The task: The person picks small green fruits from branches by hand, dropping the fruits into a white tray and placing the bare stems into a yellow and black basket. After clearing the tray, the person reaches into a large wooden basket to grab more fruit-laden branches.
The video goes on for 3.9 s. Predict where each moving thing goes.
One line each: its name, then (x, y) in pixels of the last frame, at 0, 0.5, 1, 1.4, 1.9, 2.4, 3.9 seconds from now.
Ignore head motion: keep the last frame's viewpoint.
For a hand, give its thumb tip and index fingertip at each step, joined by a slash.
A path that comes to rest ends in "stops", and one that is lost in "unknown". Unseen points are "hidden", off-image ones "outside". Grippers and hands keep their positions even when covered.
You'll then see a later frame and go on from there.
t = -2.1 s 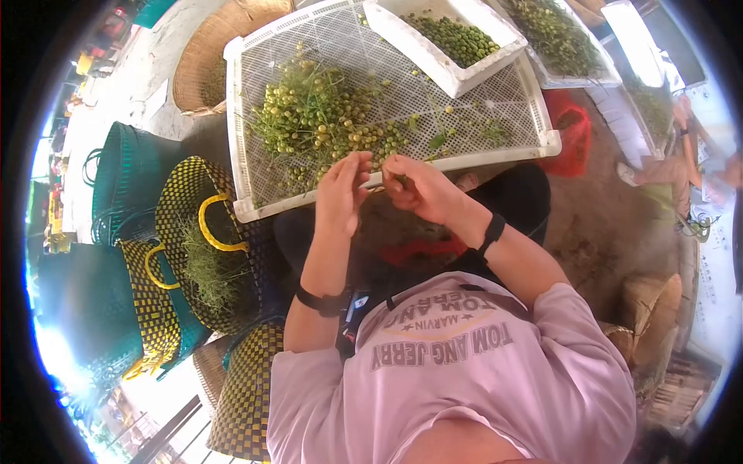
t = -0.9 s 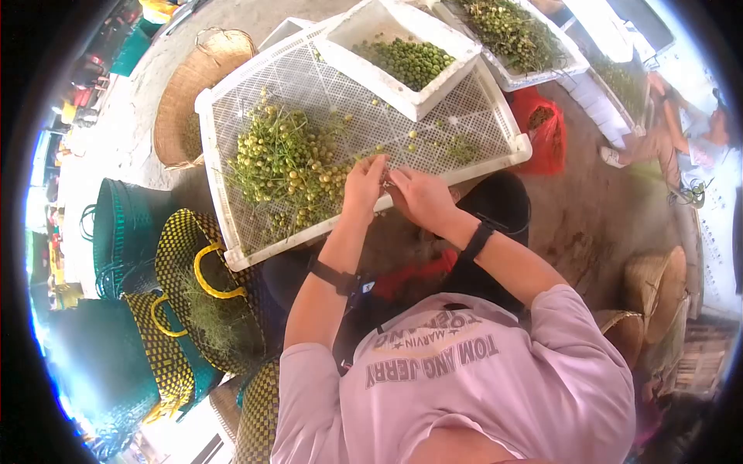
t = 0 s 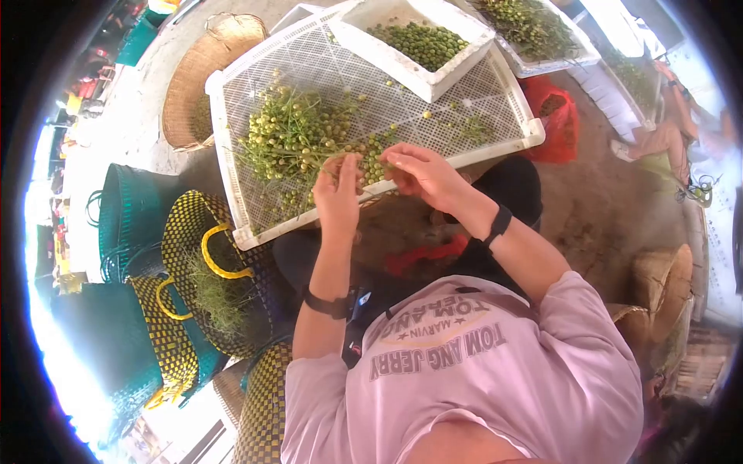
branch with green fruits: hidden hidden hidden (386, 135) (379, 163) (362, 165) (360, 192)
left hand: (349, 157)/(356, 157) (174, 263)/(170, 262) (391, 175)/(386, 166) (377, 123)/(391, 127) (362, 138)/(373, 150) (320, 147)/(336, 155) (328, 171)/(337, 160)
right hand: (392, 151)/(383, 155) (415, 55)/(415, 50) (435, 123)/(436, 122) (411, 118)/(400, 111) (390, 149)/(396, 147) (416, 153)/(403, 154) (376, 169)/(373, 179)

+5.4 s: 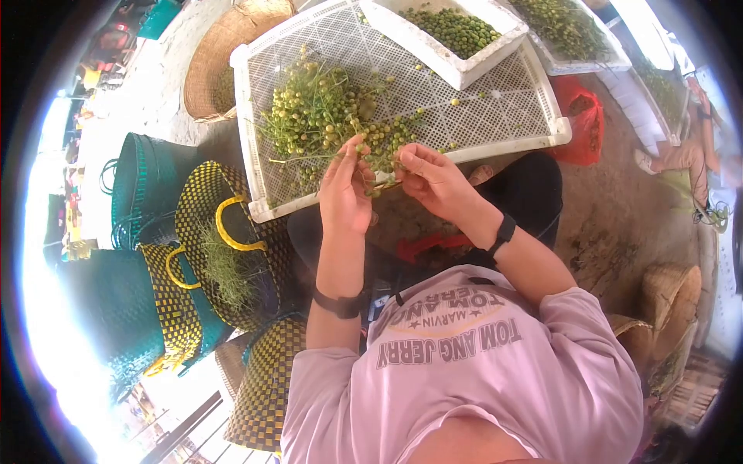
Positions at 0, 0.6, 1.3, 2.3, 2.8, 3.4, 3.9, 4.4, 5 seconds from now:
branch with green fruits: (380, 169) (384, 152) (349, 152) (382, 164) (396, 164) (393, 171) (380, 174) (380, 172) (373, 164)
left hand: (350, 150)/(355, 139) (356, 142)/(356, 130) (324, 141)/(332, 124) (360, 142)/(370, 135) (379, 147)/(385, 139) (372, 144)/(379, 134) (353, 145)/(359, 135) (353, 143)/(358, 134) (346, 142)/(349, 132)
right hand: (406, 153)/(400, 159) (410, 142)/(407, 144) (449, 17)/(446, 18) (436, 139)/(431, 139) (426, 142)/(421, 150) (417, 172)/(413, 171) (409, 169)/(406, 183) (402, 174)/(402, 193) (415, 163)/(407, 173)

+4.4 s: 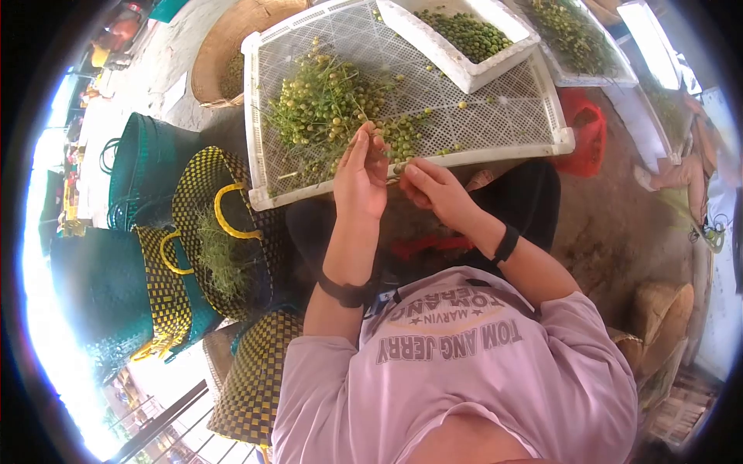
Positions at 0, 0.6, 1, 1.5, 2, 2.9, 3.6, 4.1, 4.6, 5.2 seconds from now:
left hand: (362, 135)/(367, 127) (355, 133)/(358, 124) (368, 132)/(374, 121) (377, 132)/(378, 123) (363, 135)/(367, 127) (382, 140)/(385, 133) (387, 138)/(388, 130) (374, 136)/(379, 129) (376, 137)/(378, 129) (373, 156)/(383, 150)
right hand: (408, 169)/(407, 187) (422, 159)/(414, 168) (398, 167)/(400, 166) (407, 162)/(401, 173) (429, 150)/(417, 164) (413, 154)/(411, 162) (410, 154)/(405, 163) (415, 164)/(409, 176) (403, 166)/(399, 169) (422, 121)/(414, 138)

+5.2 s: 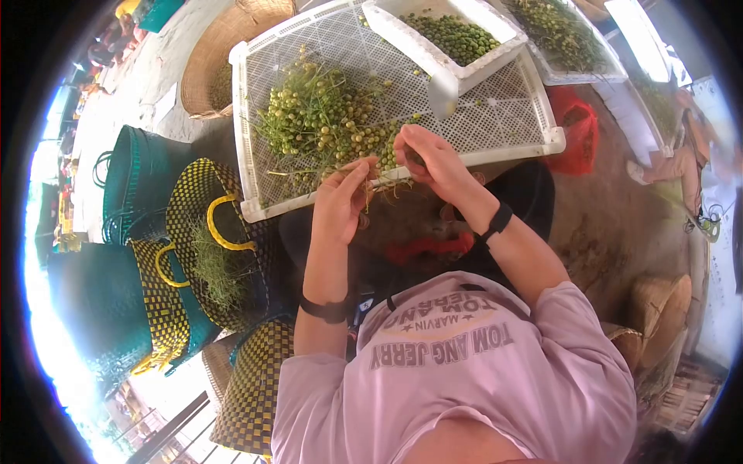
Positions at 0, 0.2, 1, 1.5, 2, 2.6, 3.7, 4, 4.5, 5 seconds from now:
branch with yellowish fruits: hidden hidden hidden (330, 120) (353, 124) (359, 127) (356, 81) (366, 90) (382, 101) (373, 105)
left hand: (361, 166)/(371, 159) (362, 169)/(371, 164) (193, 272)/(182, 277) (345, 140)/(334, 133) (337, 115)/(329, 117) (366, 143)/(355, 129) (341, 53)/(336, 53) (350, 73)/(345, 85) (366, 100)/(357, 105) (353, 95)/(349, 102)
right hand: (410, 129)/(401, 146) (396, 131)/(398, 151) (464, 18)/(463, 21) (468, 85)/(472, 83) (518, 132)/(518, 130) (378, 119)/(372, 123) (408, 68)/(394, 81) (405, 72)/(385, 83) (411, 87)/(403, 97) (397, 103)/(392, 113)

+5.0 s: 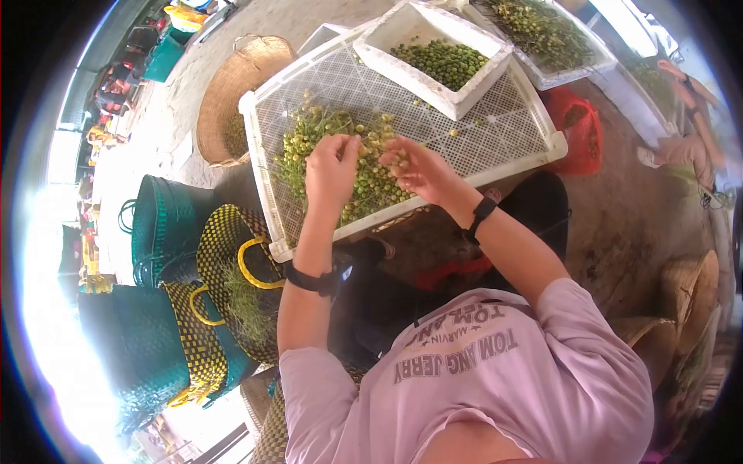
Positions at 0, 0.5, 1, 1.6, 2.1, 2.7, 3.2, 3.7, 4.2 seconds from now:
branch with yellowish fruits: (376, 146) (369, 151) (359, 154) (361, 152) (334, 142) (386, 148) (384, 151) (364, 144) (320, 148)
handful of yellowish fruits: (397, 162) (409, 160) (398, 155) (391, 145) (394, 147) hidden hidden (382, 174) (383, 130)
left hand: (356, 140)/(354, 146) (346, 145)/(343, 151) (336, 148)/(343, 159) (346, 154)/(347, 162) (344, 145)/(342, 146) (391, 163)/(382, 157) (387, 168)/(379, 160) (369, 155)/(362, 158) (322, 147)/(324, 151)
right hand: (398, 141)/(394, 151) (401, 140)/(395, 148) (391, 125)/(382, 144) (387, 122)/(380, 134) (397, 126)/(380, 133) (387, 135)/(368, 144) (384, 142)/(368, 148) (375, 146)/(369, 158) (392, 104)/(368, 117)

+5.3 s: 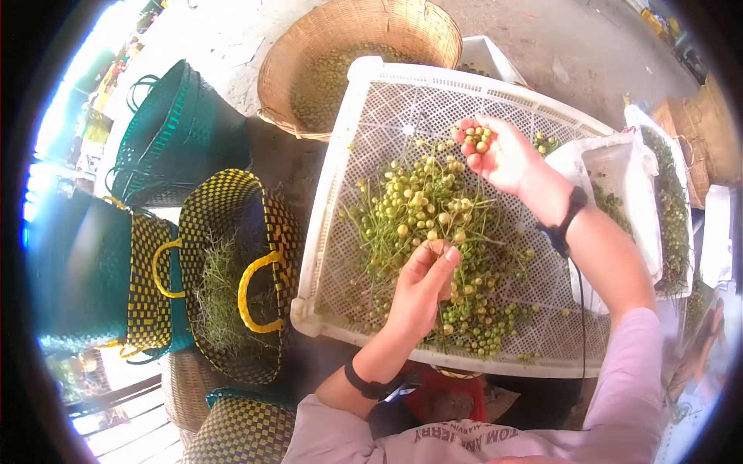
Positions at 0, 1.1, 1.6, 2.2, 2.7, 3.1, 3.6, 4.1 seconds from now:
branch with yellowish fruits: (450, 230) (324, 153) (448, 181) hidden hidden hidden hidden hidden
left hand: (449, 253)/(450, 256) (315, 151)/(316, 161) (433, 153)/(441, 181) unknown
right hand: (479, 117)/(464, 127) (380, 54)/(366, 75) (562, 105)/(539, 114) unknown

